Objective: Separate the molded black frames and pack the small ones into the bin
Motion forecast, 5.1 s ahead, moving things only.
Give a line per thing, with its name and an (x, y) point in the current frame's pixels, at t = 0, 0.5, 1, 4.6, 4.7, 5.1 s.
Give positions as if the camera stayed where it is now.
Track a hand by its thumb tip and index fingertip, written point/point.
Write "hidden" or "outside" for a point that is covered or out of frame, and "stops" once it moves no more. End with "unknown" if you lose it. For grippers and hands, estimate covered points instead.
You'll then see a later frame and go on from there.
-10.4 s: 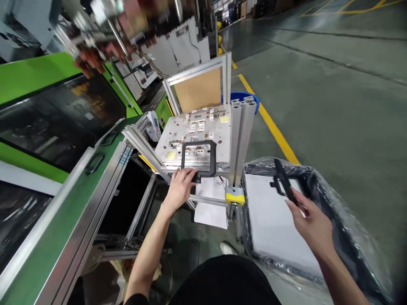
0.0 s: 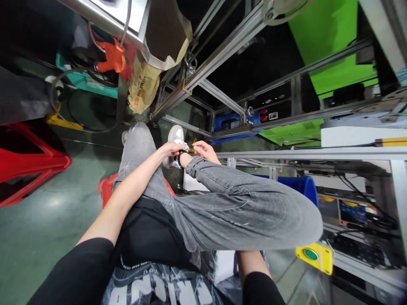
left hand: (186, 147)/(182, 150) (187, 144)/(191, 144) (188, 143)/(190, 144) (196, 162)/(193, 168) (192, 161)/(189, 165) (208, 165)/(209, 166)
right hand: (193, 147)/(193, 146) (185, 148)/(190, 145) (187, 148)/(191, 149) unknown

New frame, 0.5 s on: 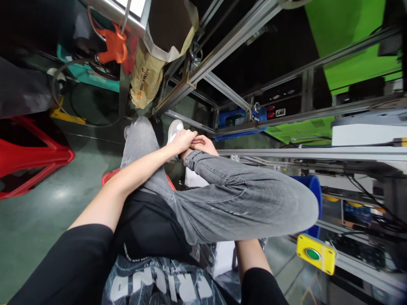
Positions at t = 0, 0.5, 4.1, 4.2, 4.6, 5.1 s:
left hand: (190, 140)/(193, 140) (190, 139)/(193, 140) (198, 159)/(195, 165) (194, 157)/(192, 162) (210, 162)/(211, 163) (198, 152)/(197, 148)

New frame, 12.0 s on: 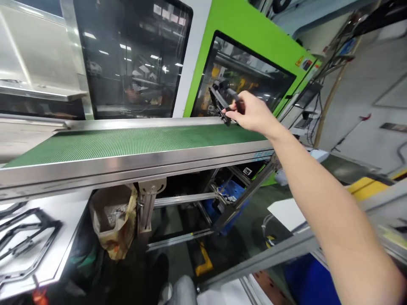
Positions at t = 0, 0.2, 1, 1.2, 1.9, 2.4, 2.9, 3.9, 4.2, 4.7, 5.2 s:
black molded frame with hinge tab: (220, 103) (224, 132) outside outside outside outside outside outside outside outside outside
black octagonal frame with hinge tab: (230, 100) (277, 110) outside outside outside outside outside outside outside outside outside
right hand: (226, 114)/(230, 108) (257, 151)/(282, 142) outside outside outside outside outside outside outside outside outside

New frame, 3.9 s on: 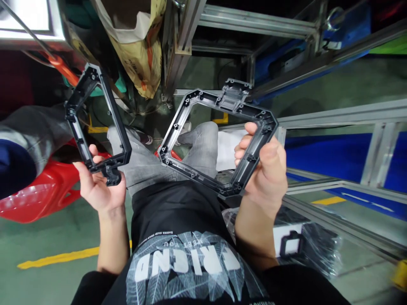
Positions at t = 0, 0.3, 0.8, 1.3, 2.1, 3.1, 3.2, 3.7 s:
black molded frame with hinge tab: (99, 119) (94, 118) (95, 120) (98, 119) (103, 120) (107, 122) stops
black octagonal frame with hinge tab: (218, 141) (220, 140) (221, 148) (220, 148) (239, 135) (231, 144) stops
left hand: (73, 162)/(86, 141) (71, 163)/(83, 141) (77, 159)/(85, 144) (78, 162)/(85, 143) (81, 161)/(91, 143) (81, 158)/(94, 147) (81, 157)/(94, 147) (82, 156)/(93, 144)
right hand: (270, 141)/(249, 127) (269, 144)/(249, 126) (277, 141)/(246, 130) (278, 141)/(244, 131) (286, 171)/(270, 140) (295, 163)/(262, 140) (294, 161)/(263, 140) (285, 160)/(260, 139)

